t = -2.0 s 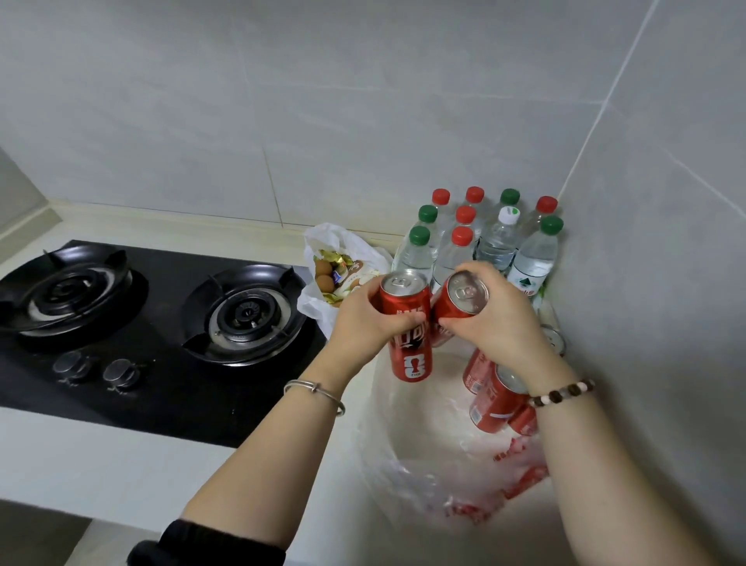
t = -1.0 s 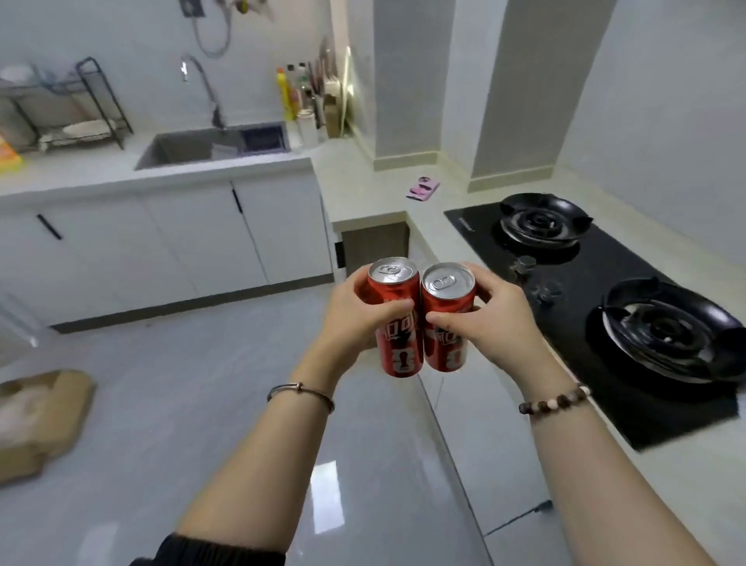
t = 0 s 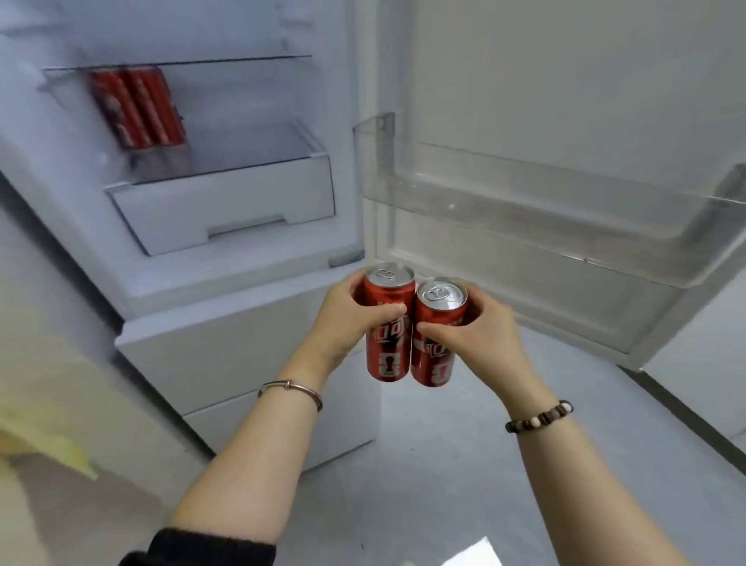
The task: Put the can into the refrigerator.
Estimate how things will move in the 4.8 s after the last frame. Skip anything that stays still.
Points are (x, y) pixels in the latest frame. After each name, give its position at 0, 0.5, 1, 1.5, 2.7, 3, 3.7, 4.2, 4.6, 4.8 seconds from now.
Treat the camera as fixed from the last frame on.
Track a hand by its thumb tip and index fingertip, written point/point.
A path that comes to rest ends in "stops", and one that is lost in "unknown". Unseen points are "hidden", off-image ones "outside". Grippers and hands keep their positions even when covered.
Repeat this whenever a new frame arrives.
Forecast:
red cola can: (388, 322) (284, 227) (195, 133) (166, 130) (127, 122) (124, 122) (125, 117) (124, 116) (118, 111) (118, 112)
red cola can: (437, 333) (321, 222) (225, 128) (193, 115) (168, 116) (160, 117) (154, 111) stops
left hand: (404, 311)/(396, 271) (299, 208)/(280, 183) (206, 113)/(187, 84) (170, 98)/(152, 87) (144, 128)/(123, 123) (136, 128)/(115, 121) (137, 125)/(115, 118) (125, 123)/(101, 108) (121, 120)/(94, 103) (143, 127)/(126, 103)
right hand: (415, 330)/(431, 286) (304, 224)/(316, 191) (214, 122)/(227, 99) (181, 97)/(195, 82) (167, 132)/(177, 123) (160, 132)/(174, 119) (156, 128)/(171, 116) (155, 130)/(167, 116) (158, 129)/(178, 122) (185, 125)/(200, 119)

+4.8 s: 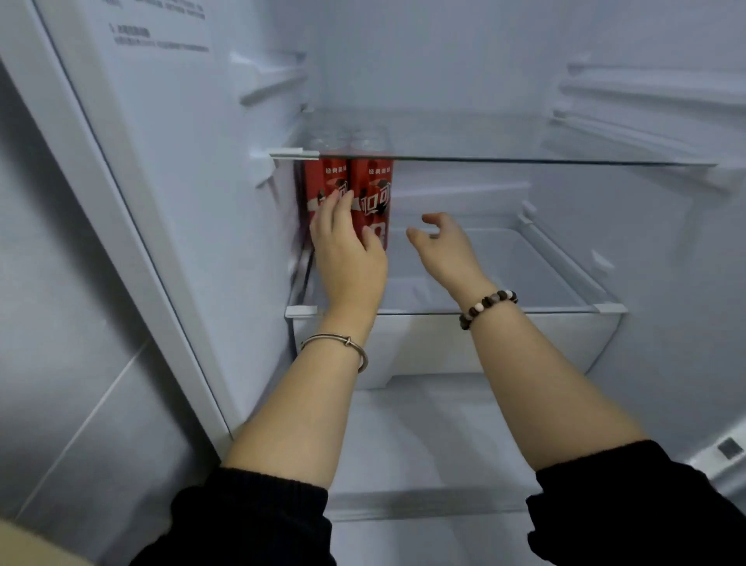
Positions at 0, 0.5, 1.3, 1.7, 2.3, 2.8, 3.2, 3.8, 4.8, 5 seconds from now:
left hand: (359, 226)/(346, 189) (520, 352)/(522, 322) unknown
right hand: (409, 224)/(423, 213) (595, 373)/(606, 343) unknown

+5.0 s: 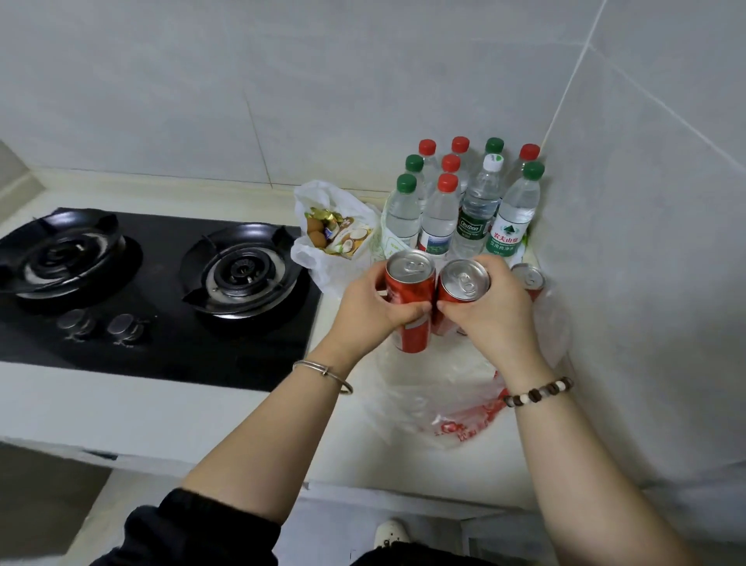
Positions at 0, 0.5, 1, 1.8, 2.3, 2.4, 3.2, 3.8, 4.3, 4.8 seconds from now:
red cola can: (409, 301) (138, 436) outside hidden hidden hidden hidden hidden hidden hidden
red cola can: (457, 295) (199, 407) outside hidden hidden hidden hidden hidden hidden hidden
left hand: (425, 308)/(412, 265) (160, 437)/(117, 385) unknown
right hand: (437, 302)/(461, 264) (165, 425)/(178, 360) outside unknown

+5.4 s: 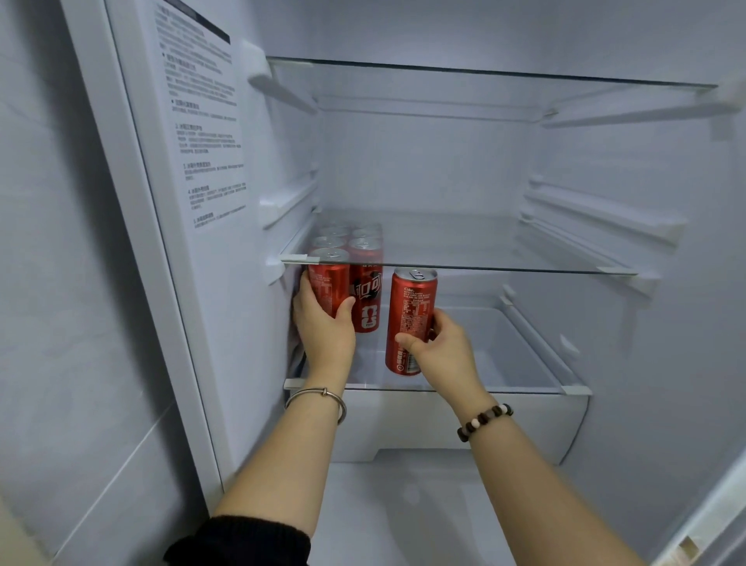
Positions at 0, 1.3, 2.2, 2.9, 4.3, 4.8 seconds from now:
red cola can: (410, 321) (361, 303) (362, 301) (362, 301) hidden hidden
left hand: (352, 296)/(312, 270) (322, 325)/(300, 292) (360, 352)/(359, 326) outside/(641, 562) unknown
right hand: (395, 331)/(409, 306) (349, 319)/(370, 296) (418, 337)/(428, 320) outside unknown

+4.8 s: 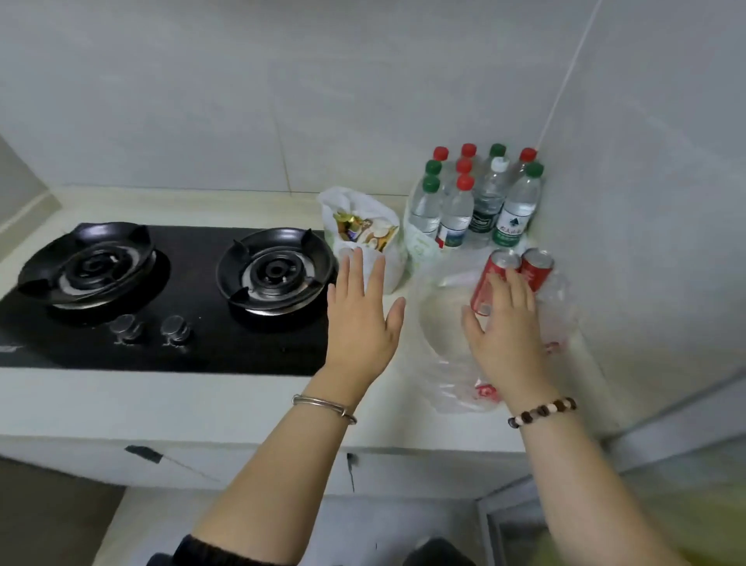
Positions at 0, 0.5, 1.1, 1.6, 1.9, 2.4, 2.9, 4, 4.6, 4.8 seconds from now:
red cola can: (493, 280) (493, 280) (497, 276) (480, 275) (455, 251) (294, 291) (5, 531) hidden hidden hidden
red cola can: (533, 272) (533, 272) (525, 275) (516, 270) (496, 248) (338, 267) (51, 460) hidden hidden hidden
left hand: (401, 297)/(379, 259) (482, 260)/(470, 216) (509, 283)/(498, 251) (497, 279)/(483, 253) (476, 260)/(461, 227) (312, 292)/(280, 249) (29, 511)/outside unknown
right hand: (466, 308)/(490, 278) (530, 256)/(550, 230) (517, 282)/(531, 252) (510, 276)/(522, 255) (482, 261)/(496, 225) (316, 275)/(325, 225) (45, 483)/outside unknown

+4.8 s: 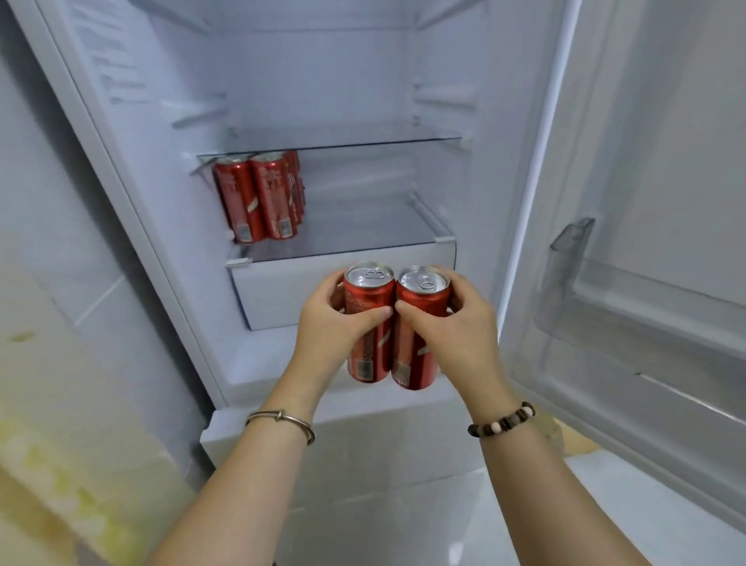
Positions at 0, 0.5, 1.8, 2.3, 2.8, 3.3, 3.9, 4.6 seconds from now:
red cola can: (369, 322) (303, 214) (253, 208) (248, 210) (240, 208) (239, 210) (237, 209) (229, 208)
red cola can: (418, 328) (357, 212) (317, 202) (312, 204) (312, 203) (286, 209) (275, 210) (270, 209)
left hand: (389, 313)/(368, 273) (318, 200)/(289, 170) (271, 199)/(233, 175) (268, 223)/(230, 198) (258, 229)/(214, 199) (249, 240)/(216, 212) (248, 238)/(220, 209) (243, 244)/(227, 212)
right hand: (398, 305)/(421, 270) (340, 200)/(364, 168) (303, 212)/(315, 195) (302, 225)/(314, 204) (303, 227)/(313, 205) (278, 231)/(291, 213) (267, 234)/(284, 218) (260, 236)/(278, 222)

